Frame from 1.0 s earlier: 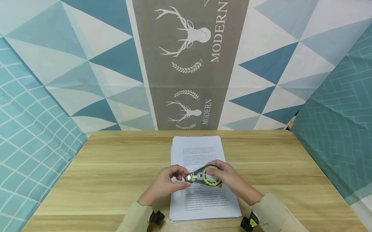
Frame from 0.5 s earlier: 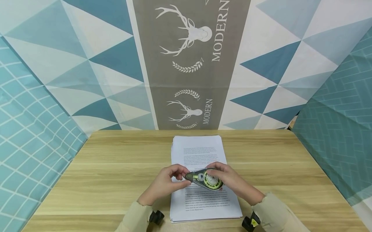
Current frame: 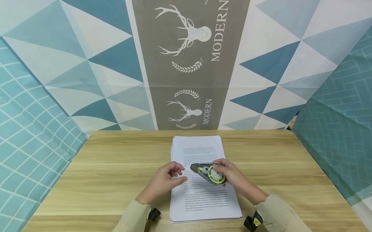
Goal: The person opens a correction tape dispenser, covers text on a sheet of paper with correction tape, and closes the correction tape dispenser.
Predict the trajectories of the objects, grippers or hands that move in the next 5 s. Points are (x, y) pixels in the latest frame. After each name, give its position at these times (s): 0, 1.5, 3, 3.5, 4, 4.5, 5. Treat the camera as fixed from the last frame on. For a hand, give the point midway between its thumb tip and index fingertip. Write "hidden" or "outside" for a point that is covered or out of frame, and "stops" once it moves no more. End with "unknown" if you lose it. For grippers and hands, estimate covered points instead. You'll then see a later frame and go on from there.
black and green correction tape dispenser: (210, 173) (216, 171) (248, 160) stops
left hand: (182, 177) (178, 187) stops
right hand: (209, 166) (216, 164) (255, 156) stops

